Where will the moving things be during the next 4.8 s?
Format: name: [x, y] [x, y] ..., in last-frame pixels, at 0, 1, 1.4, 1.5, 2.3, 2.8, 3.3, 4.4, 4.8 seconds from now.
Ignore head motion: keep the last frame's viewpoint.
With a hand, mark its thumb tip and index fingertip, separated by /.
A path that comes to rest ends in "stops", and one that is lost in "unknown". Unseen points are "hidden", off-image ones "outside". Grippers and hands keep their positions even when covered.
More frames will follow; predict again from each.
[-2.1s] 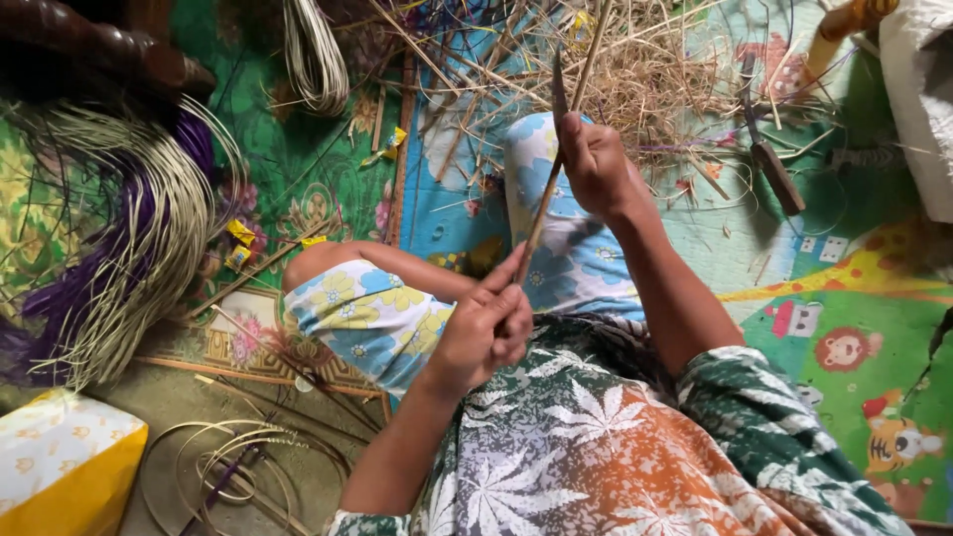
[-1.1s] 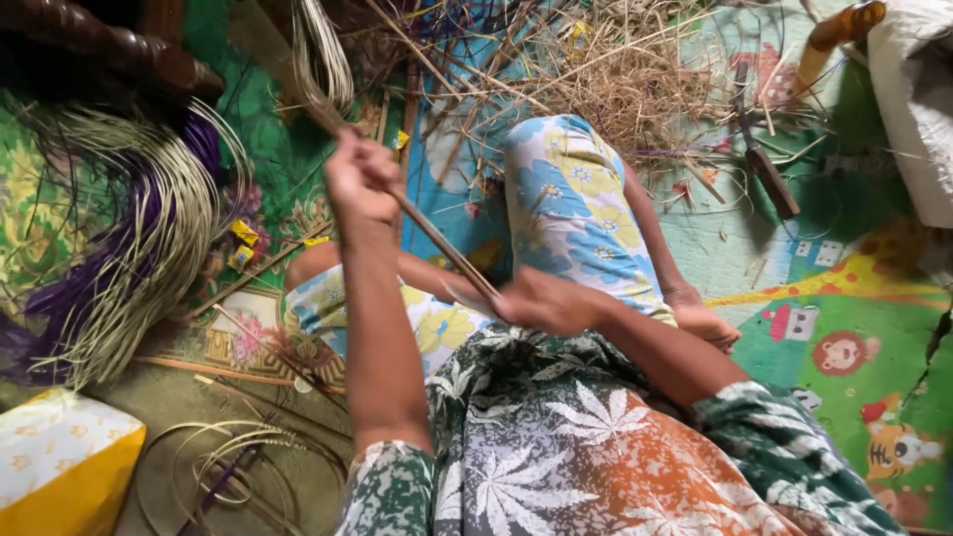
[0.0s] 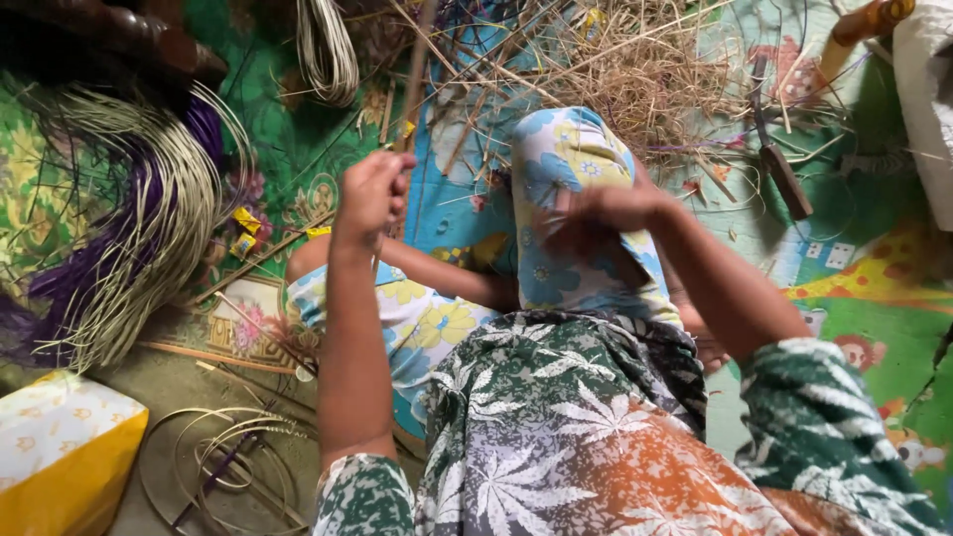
flat bamboo strip: [415, 82] [582, 90] [467, 88] [468, 94] [614, 91] [566, 119] [601, 81] [560, 176] [523, 253]
curved knife with wooden handle: [603, 241] [627, 136] [588, 106] [596, 88] [611, 166] [607, 175] [609, 184] [615, 175] [621, 173]
left hand: [393, 160]/[412, 162] [529, 185]/[532, 187] [454, 189]/[458, 193] [449, 198]/[453, 201] [561, 188]/[561, 194] [523, 231]/[522, 233] [568, 170]/[563, 174] [507, 298]/[506, 302] [463, 390]/[465, 395]
right hand: [567, 197]/[549, 211] [613, 142]/[629, 120] [575, 106]/[585, 116] [590, 105]/[600, 99] [599, 170]/[612, 162] [584, 165]/[600, 158] [584, 167]/[595, 166] [582, 157]/[595, 159] [588, 139]/[598, 146]

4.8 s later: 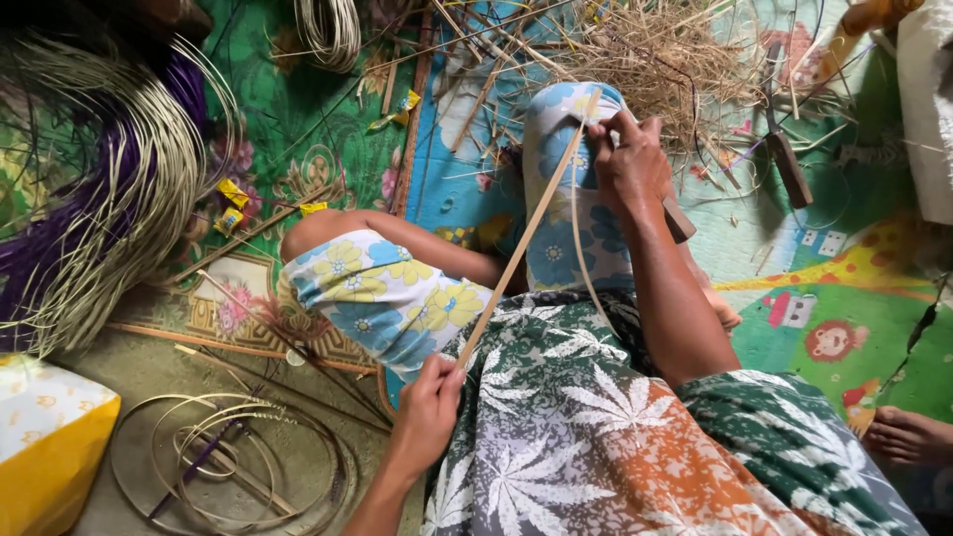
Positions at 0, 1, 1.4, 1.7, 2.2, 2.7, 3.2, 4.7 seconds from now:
flat bamboo strip: [526, 235] [603, 91] [608, 88] [616, 80] [612, 87] [607, 99] [591, 127] [611, 107]
curved knife with wooden handle: [628, 156] [771, 144] [637, 174] [628, 176] [624, 173] [626, 165] [625, 160] [796, 119]
left hand: [459, 375]/[461, 380] [543, 183]/[543, 185] [563, 178]/[566, 183] [570, 166]/[572, 174] [571, 168]/[572, 178] [558, 188]/[562, 194] [531, 237]/[535, 239] [545, 210]/[546, 209]
right hand: [597, 118]/[606, 126] [729, 113]/[733, 111] [620, 156]/[625, 149] [598, 158]/[605, 151] [593, 158]/[604, 155] [597, 147]/[608, 149] [600, 141]/[608, 144] [772, 83]/[788, 79]

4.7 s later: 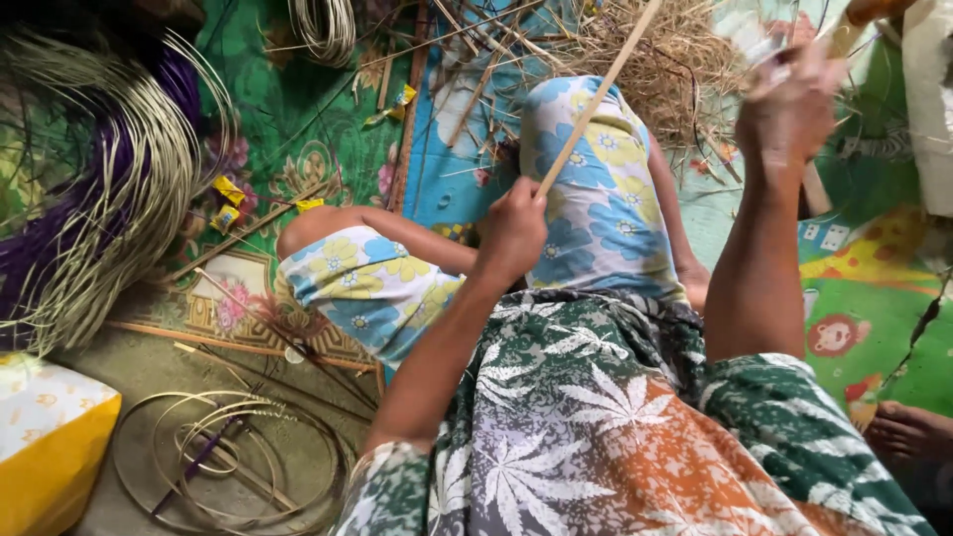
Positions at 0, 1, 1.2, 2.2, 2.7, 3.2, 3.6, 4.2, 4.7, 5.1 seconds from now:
flat bamboo strip: [599, 97] [598, 85] [588, 104] [517, 267] [593, 82] [592, 98] [536, 193] [500, 196] [601, 65] [597, 70]
curved knife with wooden handle: [786, 104] [616, 152] [617, 149] [633, 119] [617, 142] [623, 147] [624, 126] [678, 117] [613, 150] [618, 150]
left hand: [537, 202]/[538, 201] [553, 178]/[557, 177] [539, 207]/[543, 205] [431, 418]/[441, 406] [549, 173]/[549, 173] [543, 194]/[542, 192] [466, 320]/[468, 315] [447, 320]/[453, 280] [561, 154]/[557, 125] [563, 162]/[556, 127]
right hand: [761, 69]/[777, 64] [591, 136]/[598, 136] [595, 132]/[600, 133] [621, 101]/[620, 110] [596, 138]/[608, 130] [594, 123]/[606, 131] [600, 101]/[613, 122] [660, 74]/[663, 73] [586, 134]/[594, 127] [588, 127]/[597, 128]

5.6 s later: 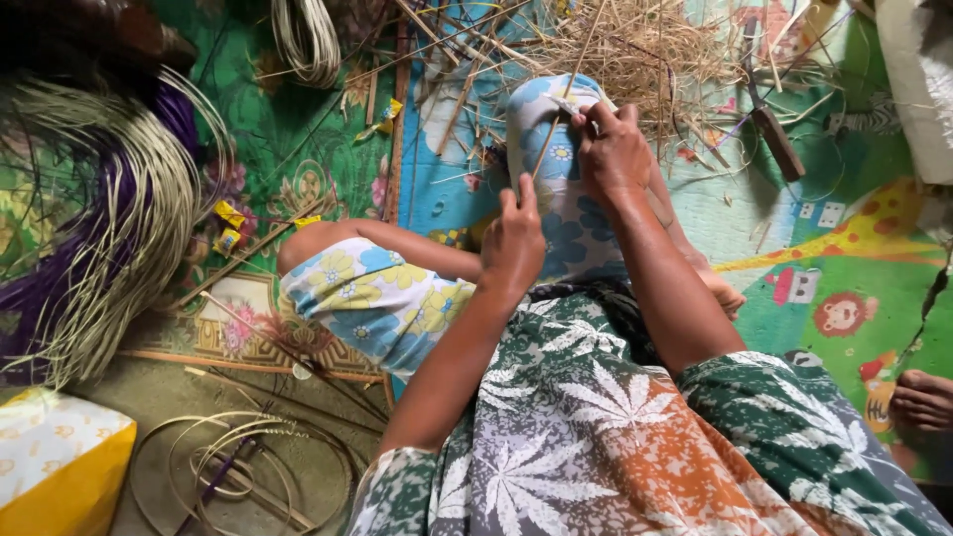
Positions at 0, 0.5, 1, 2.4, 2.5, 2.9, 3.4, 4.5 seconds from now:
flat bamboo strip: [563, 101] [562, 79] [592, 61] [508, 220] [480, 238] [560, 117] [584, 75] [530, 180]
curved knife with wooden handle: [603, 134] [599, 141] [597, 154] [606, 117] [614, 113] [606, 137] [601, 150] [603, 127]
left hand: [525, 221]/[522, 175] [536, 181]/[534, 172] [550, 141]/[545, 149] [445, 349]/[449, 352] [433, 354]/[437, 351] [532, 198]/[536, 161] [553, 167]/[556, 141] [486, 297]/[489, 264]
right hand: [575, 118]/[583, 118] [572, 125]/[581, 121] [568, 139]/[584, 143] [587, 97]/[595, 111] [601, 92]/[601, 103] [579, 126]/[591, 113] [570, 137]/[580, 135] [573, 112]/[582, 117]

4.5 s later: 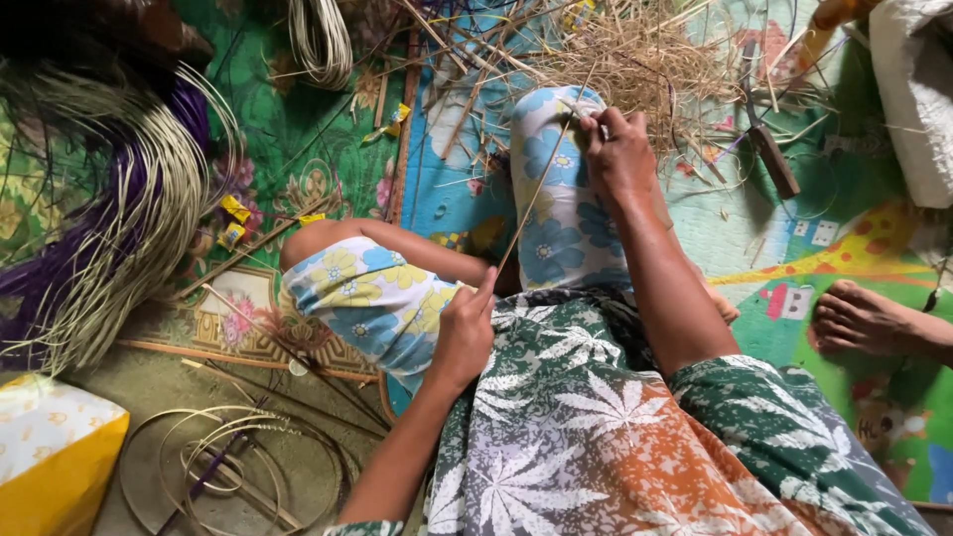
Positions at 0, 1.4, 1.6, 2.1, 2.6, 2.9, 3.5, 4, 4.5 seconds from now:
flat bamboo strip: [539, 188] [575, 131] [550, 176] [233, 341] [494, 231] [576, 171] [575, 145] [562, 169] [541, 205]
curved knife with wooden handle: [610, 140] [615, 149] [618, 144] [645, 111] [618, 140] [670, 114] [614, 183] [610, 164] [615, 154]
left hand: [492, 301]/[495, 268] [526, 227]/[529, 226] [495, 276]/[505, 272] [326, 334]/[327, 328] [540, 239]/[538, 232] [509, 252]/[511, 225] [556, 183]/[557, 167] [529, 226]/[533, 205] [499, 282]/[503, 259]
right hand: [583, 124]/[591, 129] [587, 136]/[596, 142] [591, 125]/[599, 131] [674, 52]/[629, 82] [588, 120]/[599, 138] [637, 85]/[643, 115] [588, 165]/[603, 163] [586, 147]/[605, 152] [594, 138]/[608, 146]

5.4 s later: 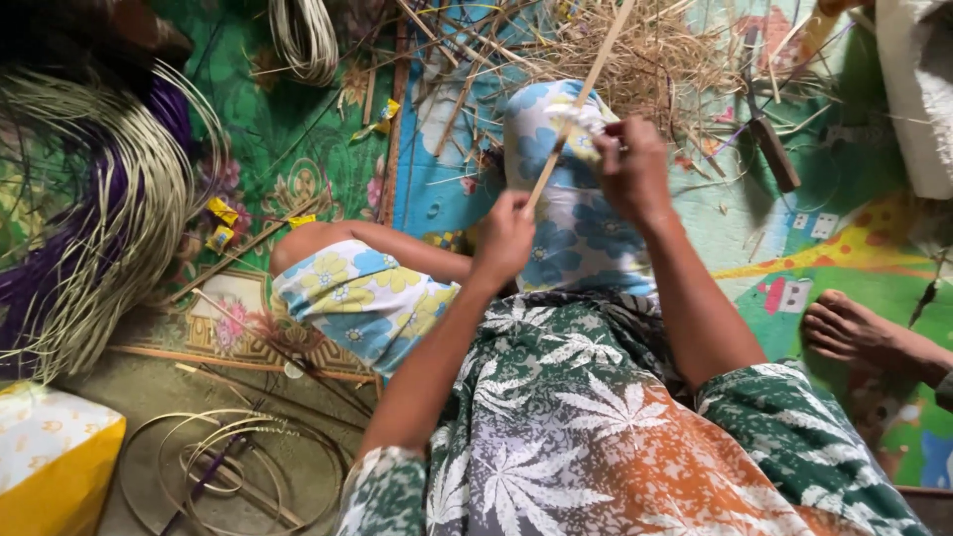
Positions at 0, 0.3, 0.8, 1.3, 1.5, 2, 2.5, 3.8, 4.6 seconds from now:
flat bamboo strip: [575, 110] [585, 83] [560, 131] [583, 104] [564, 135] [519, 212] [541, 152] [526, 198] [544, 96]
curved knife with wooden handle: [614, 149] [598, 158] [594, 148] [603, 145] [604, 145] [602, 133] [622, 138] [616, 125] [536, 223]
left hand: [531, 211]/[532, 203] [548, 170]/[547, 167] [518, 221]/[521, 218] [544, 184]/[546, 181] [525, 216]/[527, 212] [468, 324]/[474, 318] [519, 208]/[517, 191] [479, 298]/[480, 267] [491, 201]/[492, 199]
right hand: [596, 139]/[606, 133] [575, 156]/[591, 150] [573, 140]/[588, 138] [584, 141]/[595, 143] [583, 134]/[592, 139] [584, 118]/[593, 126] [597, 128]/[608, 123] [598, 110]/[603, 113] [511, 189]/[504, 170]

